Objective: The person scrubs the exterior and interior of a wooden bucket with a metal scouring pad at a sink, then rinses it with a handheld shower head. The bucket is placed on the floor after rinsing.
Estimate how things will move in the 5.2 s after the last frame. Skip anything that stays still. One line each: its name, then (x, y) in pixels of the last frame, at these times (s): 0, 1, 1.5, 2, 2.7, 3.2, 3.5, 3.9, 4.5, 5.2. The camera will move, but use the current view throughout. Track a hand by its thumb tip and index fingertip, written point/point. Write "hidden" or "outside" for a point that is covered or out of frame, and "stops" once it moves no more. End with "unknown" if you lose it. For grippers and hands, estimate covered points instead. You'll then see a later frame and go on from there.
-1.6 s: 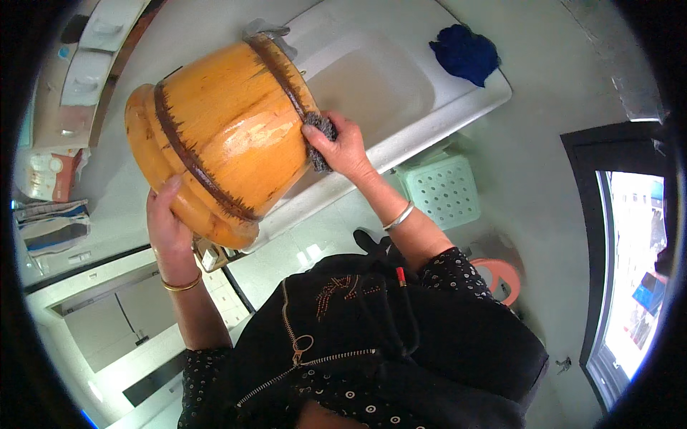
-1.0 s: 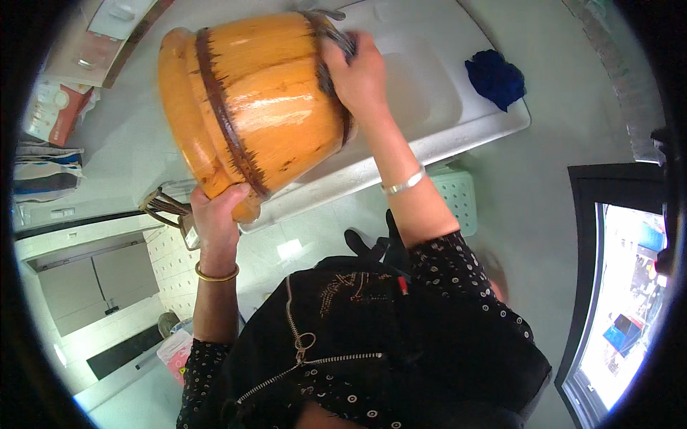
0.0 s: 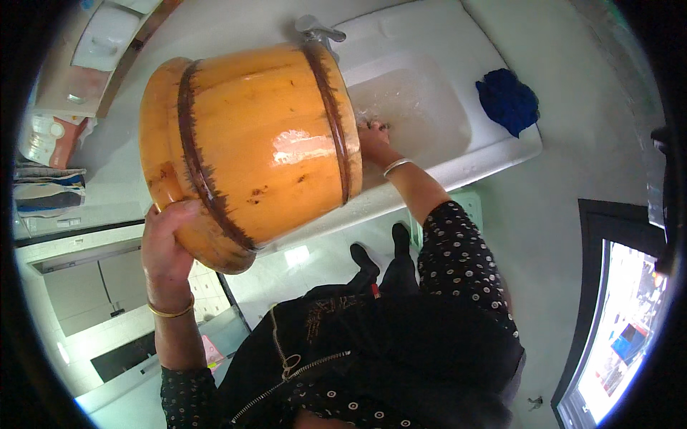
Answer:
wooden bucket: (252, 150) (250, 145) (244, 147) (245, 141) (249, 144) (244, 123) (228, 134) (236, 126) (242, 138) (256, 138)
metal scouring pad: (365, 127) (305, 56) (282, 69) (345, 76) (162, 89) (176, 189) (168, 64) (194, 113) (322, 57) (363, 135)
left hand: (184, 203)/(194, 174) (167, 115)/(197, 116) (156, 107)/(186, 99) (156, 104)/(182, 92) (157, 98)/(187, 90) (242, 221)/(230, 195) (249, 216)/(236, 197) (245, 214)/(229, 194) (232, 208)/(221, 195) (250, 230)/(237, 213)
right hand: (362, 138)/(364, 129) (271, 82)/(280, 56) (271, 99)/(274, 71) (321, 97)/(325, 78) (175, 84)/(174, 62) (174, 194)/(163, 173) (165, 87)/(168, 72) (187, 138)/(186, 105) (297, 76)/(303, 53) (367, 123)/(357, 118)

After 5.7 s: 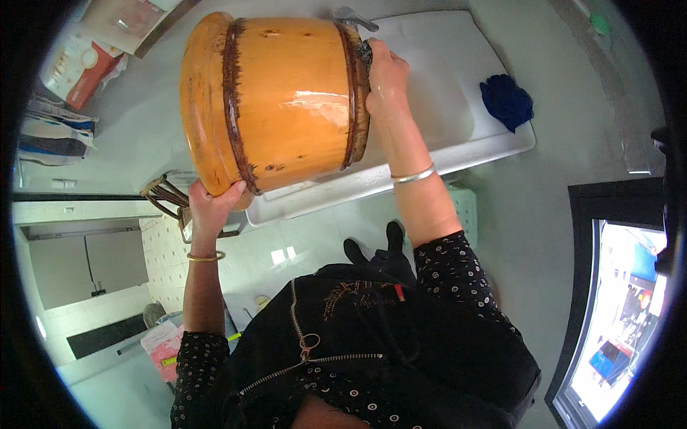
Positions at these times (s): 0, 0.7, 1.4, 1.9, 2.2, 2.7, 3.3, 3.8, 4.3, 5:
wooden bucket: (274, 104) (277, 108) (293, 94) (297, 90) (296, 85) (291, 83) (289, 85) (280, 79) (300, 85) (264, 98)
metal scouring pad: (365, 59) (295, 32) (365, 47) (404, 93) (373, 81) (245, 53) (254, 22) (241, 43) (235, 34) (229, 24)
left hand: (239, 182)/(234, 173) (194, 93)/(216, 98) (223, 46)/(232, 53) (223, 39)/(236, 47) (223, 29)/(242, 45) (217, 13)/(238, 22) (221, 11)/(244, 18) (222, 99)/(216, 81) (235, 109)/(226, 88) (281, 126)/(262, 121)
right hand: (374, 41)/(362, 51) (277, 50)/(284, 37) (356, 55)/(358, 36) (386, 96)/(393, 92) (371, 121)/(370, 117) (228, 82)/(232, 59) (230, 37)/(235, 24) (226, 45)/(231, 12) (259, 12)/(263, 9) (220, 42)/(223, 33)

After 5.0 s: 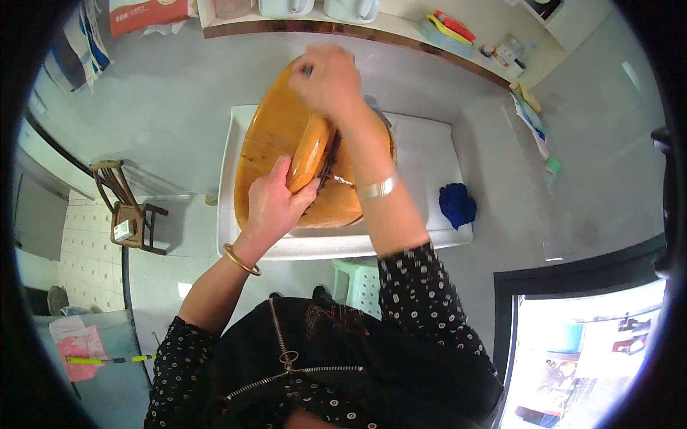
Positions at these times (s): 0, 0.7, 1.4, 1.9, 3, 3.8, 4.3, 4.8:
wooden bucket: (309, 152) (320, 160) (320, 165) (306, 174) (307, 141) (275, 137) (260, 133) (272, 136)
metal scouring pad: (308, 71) (315, 123) (285, 191) (273, 204) (351, 180) (386, 181) (347, 136) (311, 199)
left hand: (317, 182)/(297, 169) (275, 117)/(274, 125) (268, 104)/(273, 112) (262, 100)/(268, 104) (261, 120)/(258, 111) (211, 120)/(207, 112) (197, 114)/(189, 105) (215, 114)/(202, 108)
right hand: (294, 81)/(296, 74) (318, 105)/(323, 95) (266, 199)/(267, 179) (256, 220)/(255, 203) (337, 183)/(347, 170) (367, 180)/(376, 176) (347, 136)/(349, 126) (315, 202)/(311, 205)

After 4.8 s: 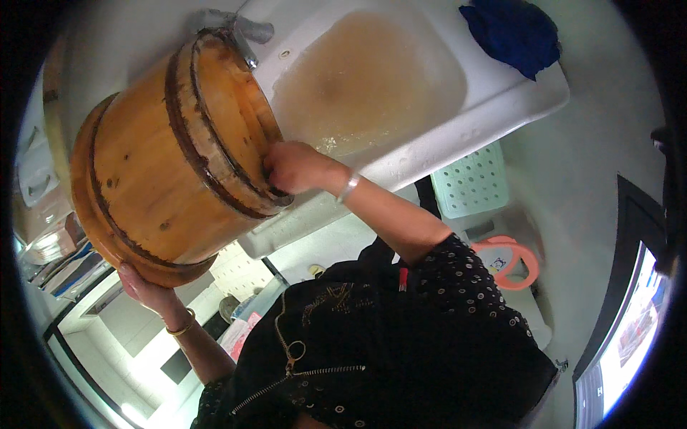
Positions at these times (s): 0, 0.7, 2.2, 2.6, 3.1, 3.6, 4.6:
wooden bucket: (180, 161) (175, 204) (173, 211) (174, 200) stops
metal scouring pad: (268, 172) (162, 214) (106, 196) (167, 89) (198, 103) (306, 123) (240, 148)
left hand: (118, 266)/(119, 246) (117, 294)/(118, 275) (118, 281)/(110, 265) (121, 283)/(112, 268) (121, 289)/(118, 274) (123, 285)/(118, 271) (126, 289)/(124, 275)
right hand: (273, 172)/(277, 173) (158, 222)/(144, 203) (110, 190)/(103, 166) (150, 73)/(163, 74) (195, 94)/(207, 93) (287, 105)/(297, 101) (233, 145)/(242, 129)

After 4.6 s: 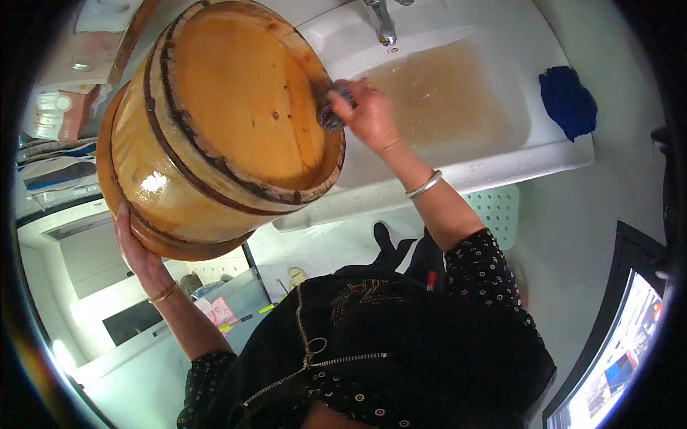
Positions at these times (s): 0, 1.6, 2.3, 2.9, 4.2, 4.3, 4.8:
wooden bucket: (222, 131) (218, 128) (205, 123) (218, 121) (223, 137) (222, 133) (272, 158)
metal scouring pad: (335, 107) (384, 113) (307, 97) (392, 128) (346, 73) (347, 69) (380, 45)
left hand: (122, 207)/(123, 192) (119, 195)/(122, 180) (122, 167)/(130, 150) (129, 154)/(136, 140) (214, 201)/(210, 179) (266, 216)/(253, 190) (278, 247)/(265, 218)
right hand: (332, 101)/(343, 92) (378, 95)/(382, 92) (300, 112)/(316, 83) (388, 118)/(392, 107) (345, 41)/(352, 48) (348, 39)/(353, 47) (383, 15)/(384, 25)

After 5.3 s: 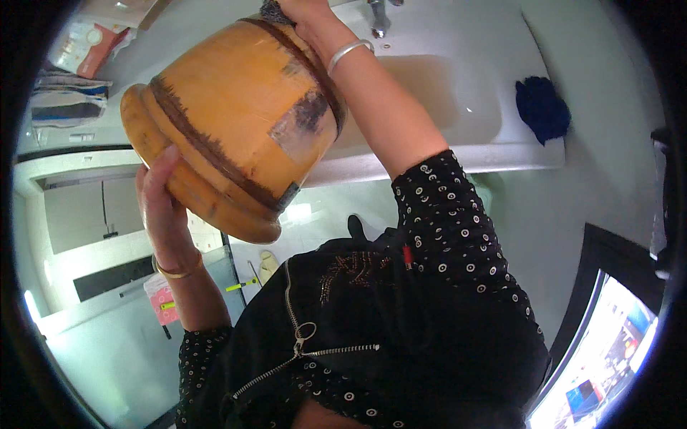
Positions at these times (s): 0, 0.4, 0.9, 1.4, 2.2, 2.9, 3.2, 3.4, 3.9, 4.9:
wooden bucket: (236, 129) (217, 132) (209, 123) (213, 114) (210, 117) (206, 124) (208, 125) (209, 127) (207, 131) (214, 126)
metal scouring pad: (275, 12) (333, 76) (363, 77) (229, 35) (229, 43) (177, 45) (266, 17) (156, 75) (172, 76) (211, 79)
left hand: (164, 155)/(173, 133) (137, 150)/(149, 134) (129, 118)/(146, 100) (134, 91)/(138, 90) (130, 100)/(135, 97) (133, 125)/(148, 105) (140, 141)/(155, 119) (141, 145)/(156, 123) (145, 162)/(160, 136) (128, 143)/(146, 123)
right hand: outside/(275, 5) (322, 65)/(332, 68) (353, 67)/(359, 59) (219, 36)/(235, 30) (214, 55)/(228, 49) (183, 61)/(196, 49) (246, 12)/(262, 7) (169, 66)/(180, 54) (158, 89)/(164, 77) (216, 90)/(221, 82)

